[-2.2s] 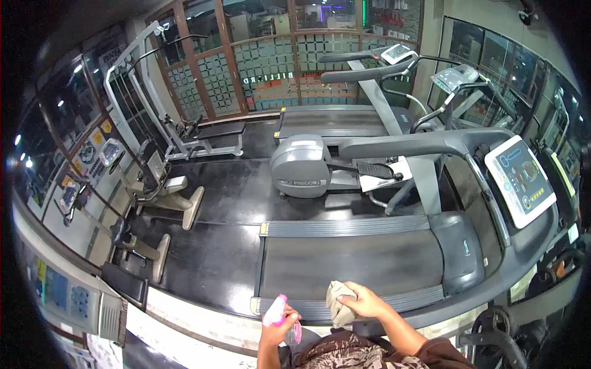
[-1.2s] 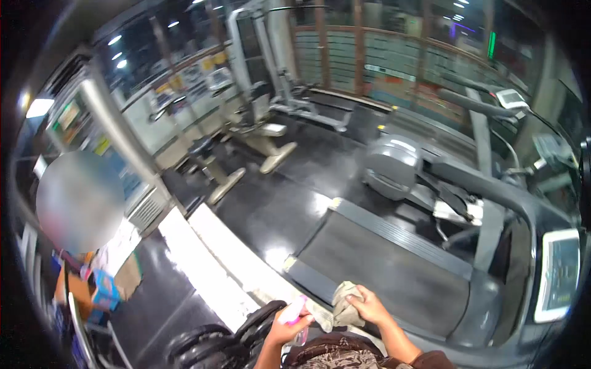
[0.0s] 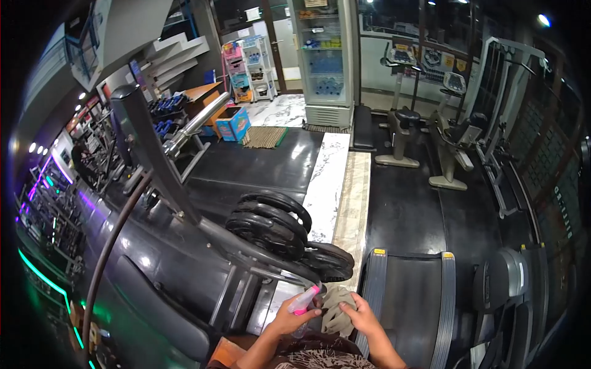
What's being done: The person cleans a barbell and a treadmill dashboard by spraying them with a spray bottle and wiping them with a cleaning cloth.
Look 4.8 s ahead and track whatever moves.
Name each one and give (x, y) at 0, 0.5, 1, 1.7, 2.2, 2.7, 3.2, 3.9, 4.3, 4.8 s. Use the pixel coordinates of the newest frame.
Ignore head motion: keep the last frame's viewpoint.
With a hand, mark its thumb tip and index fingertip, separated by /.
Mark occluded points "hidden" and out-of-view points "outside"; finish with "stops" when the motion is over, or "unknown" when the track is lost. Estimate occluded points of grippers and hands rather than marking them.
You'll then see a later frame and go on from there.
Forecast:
clear spray bottle with pink nozzle: (303, 304) (291, 310) (247, 288) (126, 226) (100, 204) (77, 171) (74, 163) (102, 207) stops
beige cleaning cloth: (338, 310) (333, 307) (292, 286) (161, 226) (147, 199) (144, 192) (122, 166) (113, 120) (104, 95) (127, 126)
left hand: (320, 312)/(318, 302) (307, 316)/(304, 310) (262, 292)/(261, 286) (132, 229)/(136, 222) (109, 202)/(110, 194) (84, 166)/(86, 161) (77, 163)/(80, 157) (104, 212)/(108, 206) (109, 215)/(112, 207) (104, 212)/(107, 206)
right hand: (340, 305)/(339, 297) (335, 299)/(334, 294) (292, 277)/(293, 272) (159, 221)/(168, 214) (146, 195)/(154, 185) (144, 184)/(154, 172) (121, 159)/(132, 143) (113, 139)/(107, 128) (96, 119)/(96, 109) (127, 146)/(119, 134)

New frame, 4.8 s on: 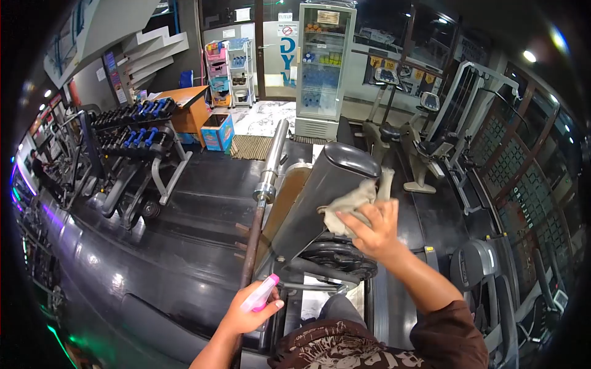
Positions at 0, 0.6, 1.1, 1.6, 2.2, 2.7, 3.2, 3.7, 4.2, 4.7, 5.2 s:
clear spray bottle with pink nozzle: (260, 297) (265, 296) (266, 303) (262, 302) (264, 300) (250, 295) (246, 290) (244, 290) (249, 299) (247, 294) (253, 302)
beige cleaning cloth: (354, 205) (341, 217) (356, 202) (295, 245) (301, 211) (309, 263) (322, 194) (298, 204) (284, 237) (289, 221) (284, 236)
left hand: (282, 304)/(276, 295) (286, 304)/(281, 293) (288, 309)/(282, 301) (284, 310)/(278, 300) (284, 307)/(279, 298) (269, 293)/(260, 274) (264, 286)/(253, 264) (264, 287)/(254, 270) (270, 301)/(263, 286) (269, 297)/(261, 282) (275, 305)/(268, 295)
right hand: (352, 226)/(340, 214) (337, 232)/(328, 222) (338, 231)/(330, 215) (290, 269)/(285, 261) (285, 235)/(282, 219) (309, 291)/(309, 286) (331, 226)/(304, 198) (281, 231)/(271, 211) (276, 261)/(273, 251) (277, 245)/(273, 230) (271, 256)/(268, 244)

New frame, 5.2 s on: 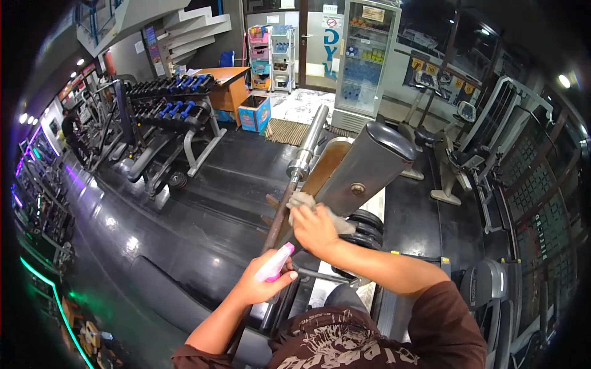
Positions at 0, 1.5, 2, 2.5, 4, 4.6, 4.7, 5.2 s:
clear spray bottle with pink nozzle: (273, 268) (278, 263) (280, 261) (290, 264) (299, 263) stops
beige cleaning cloth: (314, 210) (313, 238) (367, 206) (338, 230) (359, 271) (358, 271) (354, 260) (354, 259)
left hand: (295, 275)/(290, 264) (299, 270)/(295, 260) (302, 272)/(298, 260) (307, 275)/(303, 262) (311, 271)/(305, 262) (315, 271)/(310, 263) (314, 271)/(310, 262) (312, 274)/(307, 266)
right hand: (298, 228)/(297, 217) (317, 254)/(307, 242) (353, 223)/(356, 208) (344, 245)/(337, 224) (361, 274)/(363, 266) (360, 271)/(361, 268) (354, 263)/(354, 257) (352, 267)/(354, 264)

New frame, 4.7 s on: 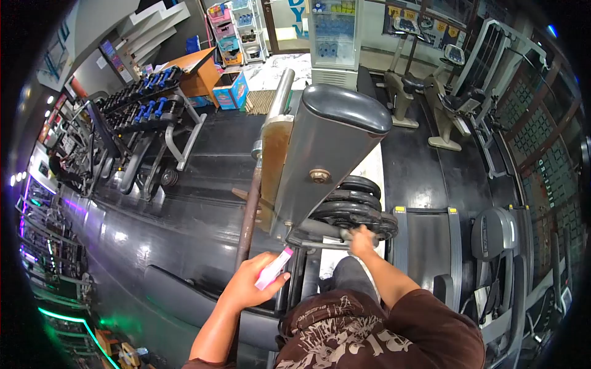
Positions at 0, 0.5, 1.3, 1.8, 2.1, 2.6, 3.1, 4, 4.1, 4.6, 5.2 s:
clear spray bottle with pink nozzle: (272, 271) (272, 272) (275, 273) (271, 272) (267, 270) (262, 270) (255, 267) (255, 270) (254, 273) (256, 271) (338, 253)
beige cleaning cloth: (350, 234) (350, 233) (356, 231) (336, 225) (371, 255) (329, 231) (321, 223) (427, 89) (347, 83) (344, 190) (357, 182)
left hand: (288, 277)/(282, 267) (288, 278)/(281, 270) (292, 275)/(287, 267) (290, 274)/(285, 268) (286, 272)/(280, 266) (282, 273)/(277, 263) (276, 273)/(269, 264) (277, 280)/(271, 269) (277, 282)/(270, 270) (280, 277)/(272, 262) (358, 250)/(344, 241)
right hand: (350, 238)/(350, 231) (350, 242)/(352, 238) (357, 241)/(357, 232) (334, 239)/(333, 226) (368, 256)/(373, 252) (334, 243)/(331, 232) (329, 241)/(318, 221) (427, 134)/(445, 55) (375, 117)/(352, 46) (336, 193)/(339, 177) (360, 186)/(352, 174)

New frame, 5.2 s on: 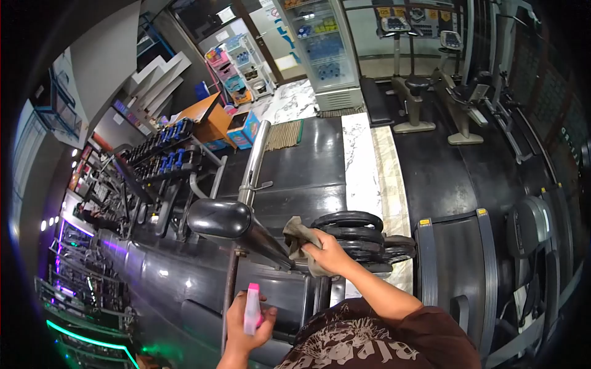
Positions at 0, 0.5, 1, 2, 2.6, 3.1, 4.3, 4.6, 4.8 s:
clear spray bottle with pink nozzle: (253, 311) (283, 305) (256, 320) (250, 323) (248, 321) (248, 322) (331, 288) (334, 283) (333, 278)
beige cleaning cloth: (303, 241) (277, 214) (274, 243) (288, 255) (279, 263) (290, 272) (385, 309) (400, 306) (399, 303)
left hand: (274, 310)/(261, 302) (293, 292)/(279, 288) (268, 304)/(254, 302) (265, 311)/(258, 308) (263, 316)/(256, 311) (263, 319)/(256, 315) (341, 291)/(337, 289) (344, 286)/(339, 286) (342, 280)/(337, 279)
right hand: (304, 246)/(301, 233) (283, 230)/(276, 208) (273, 260)/(277, 242) (277, 262)/(282, 247) (281, 224)/(273, 223) (291, 270)/(298, 261) (384, 310)/(388, 302) (400, 307)/(402, 299) (399, 302)/(402, 295)

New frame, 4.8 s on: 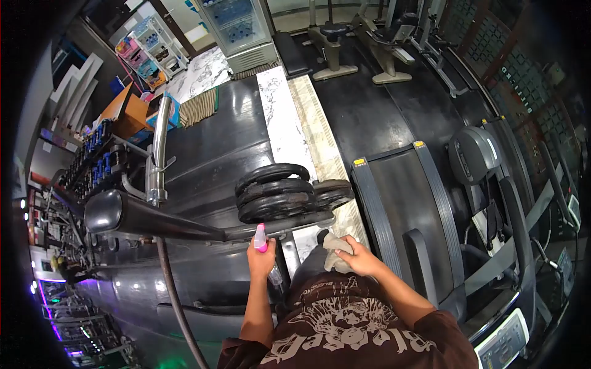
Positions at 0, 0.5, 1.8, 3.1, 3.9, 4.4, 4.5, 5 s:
clear spray bottle with pink nozzle: (261, 240) (253, 223) (194, 246) (200, 250) (233, 230) (193, 251) (183, 251) (181, 249)
beige cleaning cloth: (337, 252) (325, 206) (257, 189) (249, 199) (316, 192) (231, 195) (240, 197) (277, 184)
left hand: (271, 240)/(266, 240) (261, 225)/(258, 224) (209, 239)/(205, 229) (212, 244)/(209, 235) (238, 230)/(232, 234) (207, 238)/(201, 234) (199, 240)/(193, 235) (196, 247)/(190, 234)
right hand: (336, 252)/(338, 243) (326, 206)/(329, 200) (270, 200)/(256, 187) (264, 207)/(250, 203) (320, 197)/(320, 187) (242, 204)/(232, 196) (251, 206)/(240, 198) (286, 193)/(277, 184)

